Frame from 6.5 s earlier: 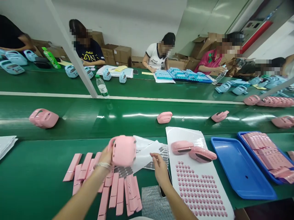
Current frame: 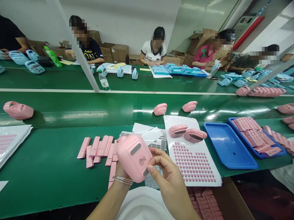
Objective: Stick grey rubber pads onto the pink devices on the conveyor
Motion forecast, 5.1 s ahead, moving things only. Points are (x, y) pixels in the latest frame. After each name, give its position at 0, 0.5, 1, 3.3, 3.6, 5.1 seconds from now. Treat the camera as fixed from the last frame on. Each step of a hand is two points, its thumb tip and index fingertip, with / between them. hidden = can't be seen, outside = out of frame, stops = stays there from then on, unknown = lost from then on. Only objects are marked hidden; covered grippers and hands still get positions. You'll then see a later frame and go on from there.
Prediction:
pink device: (134, 158) (136, 159) (139, 158) (137, 164) (137, 161) (146, 105)
grey rubber pad: (135, 149) (134, 149) (137, 146) (140, 160) (140, 151) hidden
grey rubber pad: (147, 171) (143, 174) (145, 172) (150, 180) (146, 177) hidden
right hand: (149, 166)/(148, 171) (146, 165)/(146, 144) (149, 164)/(149, 145) (146, 183)/(147, 149) (150, 167)/(147, 147) (179, 149)/(177, 151)

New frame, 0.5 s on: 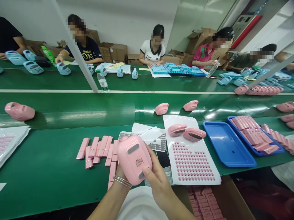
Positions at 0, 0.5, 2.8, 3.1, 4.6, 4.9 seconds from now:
pink device: (135, 159) (137, 158) (135, 164) (136, 161) (145, 105) (145, 105)
grey rubber pad: (133, 149) (136, 146) (139, 160) (139, 150) hidden hidden
grey rubber pad: (142, 174) (144, 171) (149, 179) (145, 177) hidden hidden
right hand: (145, 165)/(145, 144) (148, 163)/(148, 145) (145, 183)/(146, 149) (149, 166)/(146, 147) (179, 148)/(177, 151) (150, 147)/(146, 144)

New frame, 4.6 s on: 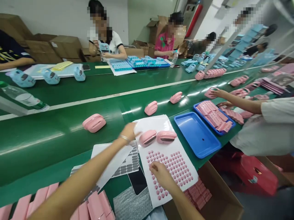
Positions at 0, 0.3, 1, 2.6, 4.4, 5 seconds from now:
pink device: (148, 137) (142, 141) outside hidden outside outside
partly used sheet of grey pads: (113, 164) (113, 164) (101, 173) (110, 164) outside outside
left hand: (148, 136)/(146, 127) (135, 137)/(136, 135) outside unknown
right hand: (150, 167)/(148, 171) (119, 174)/(113, 173) (98, 185)/(95, 183) (107, 168)/(107, 165) outside outside

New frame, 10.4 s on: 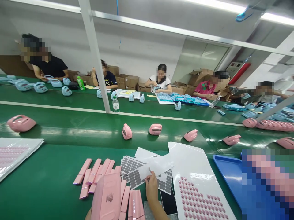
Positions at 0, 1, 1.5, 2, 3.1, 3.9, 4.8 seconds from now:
pink device: hidden (131, 206) hidden hidden (129, 193) (132, 189) (138, 195)
partly used sheet of grey pads: (149, 170) (157, 169) stops
grey rubber pad: hidden (140, 198) (140, 200) hidden (133, 178) (135, 171) (142, 185)
grey rubber pad: hidden (156, 170) (157, 172) (151, 170) (135, 215) (137, 203) (141, 218)
right hand: (146, 177)/(149, 172) (147, 190)/(160, 175) (146, 193)/(161, 177) (148, 186)/(155, 180) (140, 210)/(141, 218) (136, 203)/(144, 175) (145, 177)/(139, 170)

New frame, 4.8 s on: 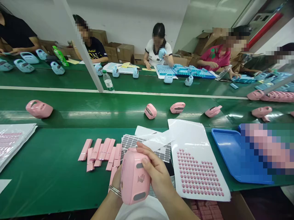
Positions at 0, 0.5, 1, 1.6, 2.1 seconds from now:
pink device: (136, 176) (126, 115) (133, 106) stops
pink device: (150, 111) (150, 111) (150, 111) (146, 121) (106, 174)
partly used sheet of grey pads: (155, 142) (151, 144) (150, 145) (150, 144) (147, 144)
right hand: (143, 158)/(137, 151) (154, 148)/(151, 146) (139, 151)/(136, 147) (145, 146)/(143, 146) (138, 148)/(142, 141)

